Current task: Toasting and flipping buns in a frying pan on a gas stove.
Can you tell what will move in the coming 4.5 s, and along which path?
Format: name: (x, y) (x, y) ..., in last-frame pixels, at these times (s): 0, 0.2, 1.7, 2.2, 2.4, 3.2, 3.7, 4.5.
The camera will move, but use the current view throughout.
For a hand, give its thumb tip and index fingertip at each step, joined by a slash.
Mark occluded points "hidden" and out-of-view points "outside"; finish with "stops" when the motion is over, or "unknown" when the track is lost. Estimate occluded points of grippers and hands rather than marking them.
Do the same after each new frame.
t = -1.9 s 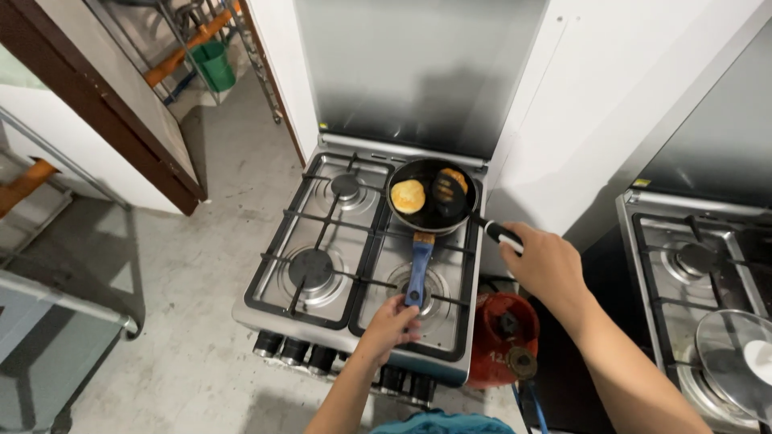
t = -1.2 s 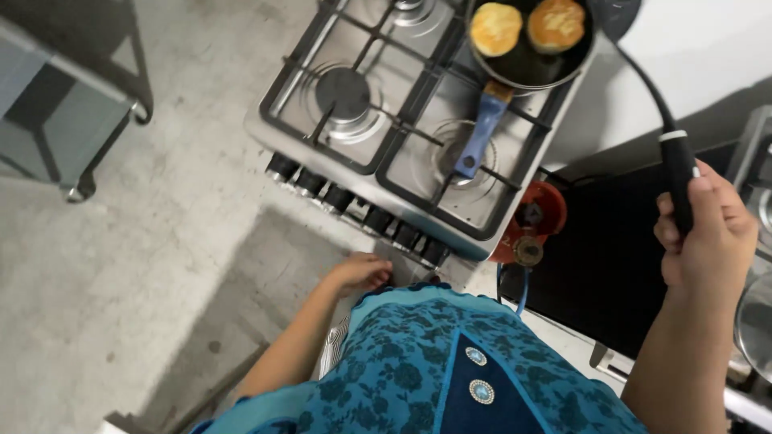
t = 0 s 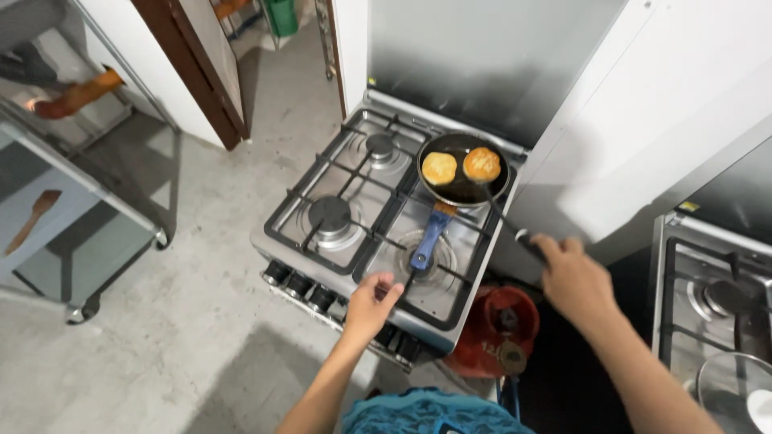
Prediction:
black frying pan with blue handle: (462, 176) (470, 175) (476, 177) (478, 177) (477, 178) (486, 176) stops
black slotted spatula: (504, 221) (493, 221) (531, 186) (497, 184) (514, 184) (576, 200) (564, 201) (531, 208)
pale golden bun: (439, 168) (439, 168) (465, 143) (457, 154) (465, 170) stops
left hand: (400, 287)/(391, 278) (432, 261)/(412, 248) (438, 267)/(421, 254) (438, 268)/(419, 253) (438, 268)/(420, 253) (460, 238)/(462, 247) stops
right hand: (549, 270)/(539, 237) (521, 278)/(521, 250) (547, 238)/(559, 216) (520, 229)/(525, 206) (541, 231)/(542, 205) (602, 256)/(616, 228) (591, 255)/(603, 229) (552, 255)/(561, 236)

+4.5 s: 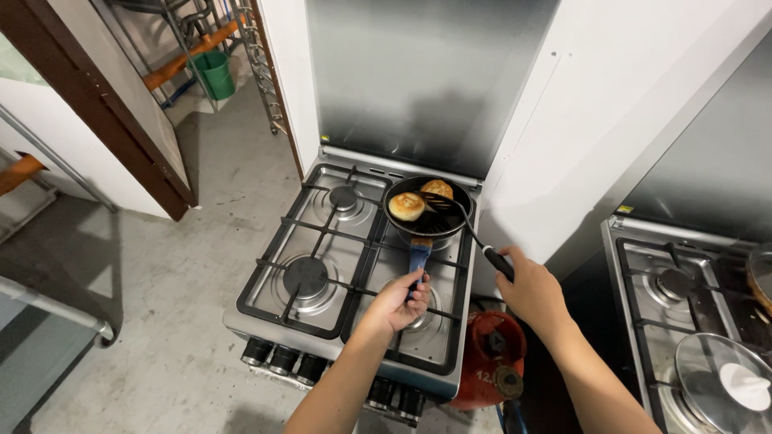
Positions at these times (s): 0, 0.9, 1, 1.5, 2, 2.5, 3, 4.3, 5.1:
black slotted spatula: (473, 233) (486, 214) (480, 212) (488, 219) (479, 230) (494, 231) (489, 238) (470, 204) (461, 215)
browned golden bun: (437, 192) (437, 192) (437, 192) (437, 192) (426, 200) (438, 203) (434, 204) (420, 181) (416, 177)
left hand: (419, 270)/(423, 279) (418, 272)/(421, 280) (419, 274)/(423, 281) (415, 283)/(418, 290) (411, 286)/(415, 293) (411, 285)/(413, 293) (411, 283)/(414, 291) (420, 260)/(426, 269) (419, 262)/(425, 271)
right hand: (499, 273)/(503, 253) (501, 246)/(508, 230) (490, 242)/(498, 230) (511, 249)/(515, 238) (503, 279)/(511, 260) (513, 276)/(523, 258) (511, 288)/(520, 270) (492, 245)/(498, 227) (486, 251)/(484, 231)

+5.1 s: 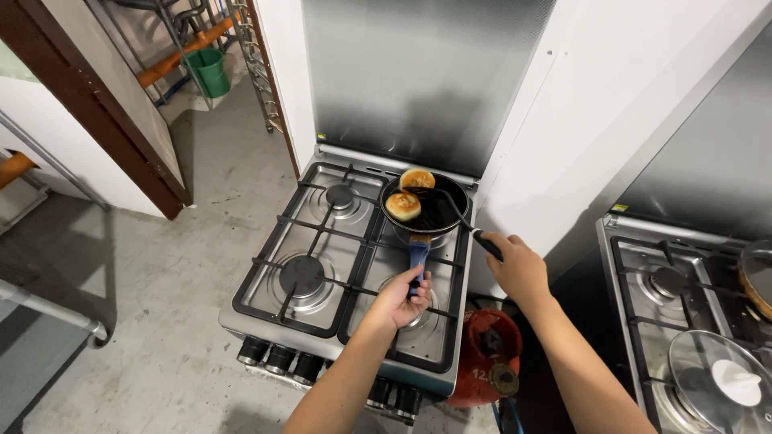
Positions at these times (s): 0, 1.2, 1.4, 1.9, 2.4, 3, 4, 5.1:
black slotted spatula: (462, 219) (482, 214) (482, 213) (476, 210) (456, 201) (472, 200) (474, 200) (458, 208)
right hand: (488, 255)/(485, 236) (508, 256)/(509, 235) (508, 256)/(508, 234) (503, 252)/(504, 231) (483, 238)/(474, 218) (512, 242)/(495, 221) (502, 244)/(501, 221) (469, 250)/(475, 229)

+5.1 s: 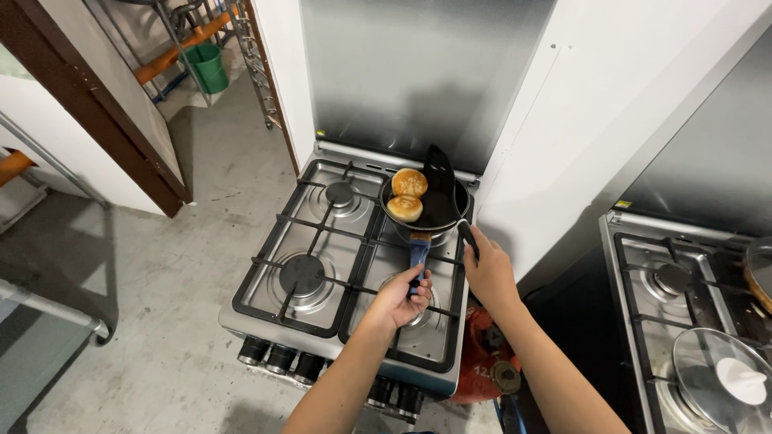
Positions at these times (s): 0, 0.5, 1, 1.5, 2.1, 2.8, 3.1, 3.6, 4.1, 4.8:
black slotted spatula: (456, 205) (462, 212) (473, 206) (450, 208) (469, 209) (458, 201) (435, 213) (443, 207) (444, 213) (464, 217)
browned golden bun: (409, 183) (405, 183) (411, 181) (414, 179) (428, 177) (426, 180) (419, 180) (415, 180) (420, 176) (436, 176)
right hand: (468, 247)/(473, 226) (493, 253)/(493, 230) (505, 241)/(499, 220) (484, 243)/(478, 222) (503, 248)/(498, 226) (479, 240)/(477, 217) (462, 258)/(457, 235) (472, 251)/(473, 228) (468, 253)/(472, 233) (490, 261)/(493, 240)

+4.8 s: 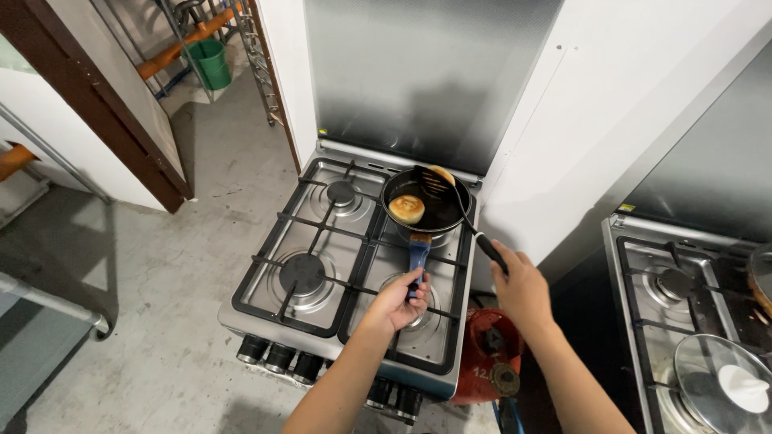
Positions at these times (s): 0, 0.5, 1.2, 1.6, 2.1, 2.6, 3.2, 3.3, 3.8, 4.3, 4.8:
black slotted spatula: (467, 219) (470, 241) (463, 230) (453, 226) (445, 219) (444, 218) (460, 213) (460, 207) (451, 199) (450, 209) (450, 208)
pale golden bun: (407, 210) (407, 210) (401, 202) (405, 191) (406, 188) (409, 179) (409, 182) (410, 182) (412, 181) (403, 194) (402, 193)
right hand: (492, 264)/(496, 242) (517, 287)/(503, 262) (507, 274)/(493, 252) (490, 264)/(477, 244) (472, 251)/(461, 232) (472, 256)/(463, 234) (498, 249)/(488, 228) (496, 247)/(488, 225) (475, 235)/(472, 212) (481, 250)/(478, 227) (482, 251)/(481, 229)

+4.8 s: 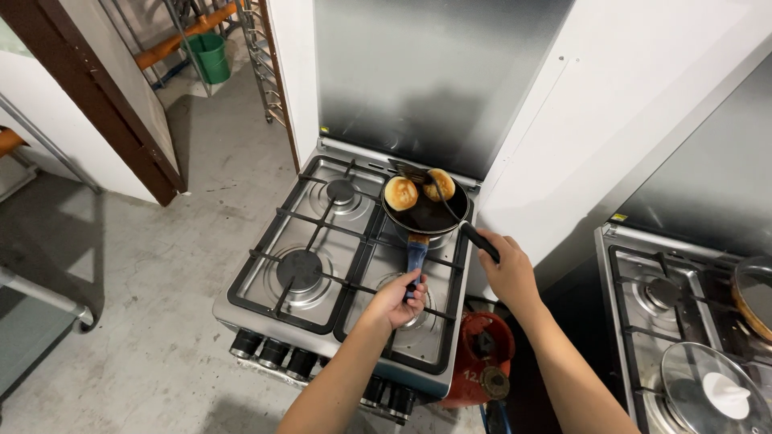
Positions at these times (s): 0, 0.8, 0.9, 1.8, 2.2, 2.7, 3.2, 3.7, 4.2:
black slotted spatula: (449, 209) (468, 232) (466, 240) (459, 219) (462, 211) (487, 217) (481, 219) (481, 218) (488, 217)
right hand: (480, 252)/(480, 230) (501, 270)/(494, 251) (491, 289)/(488, 263) (478, 272)/(481, 247) (482, 264)/(486, 240) (503, 264)/(513, 243) (499, 260)/(509, 242) (495, 257)/(506, 242) (505, 258)/(515, 241)

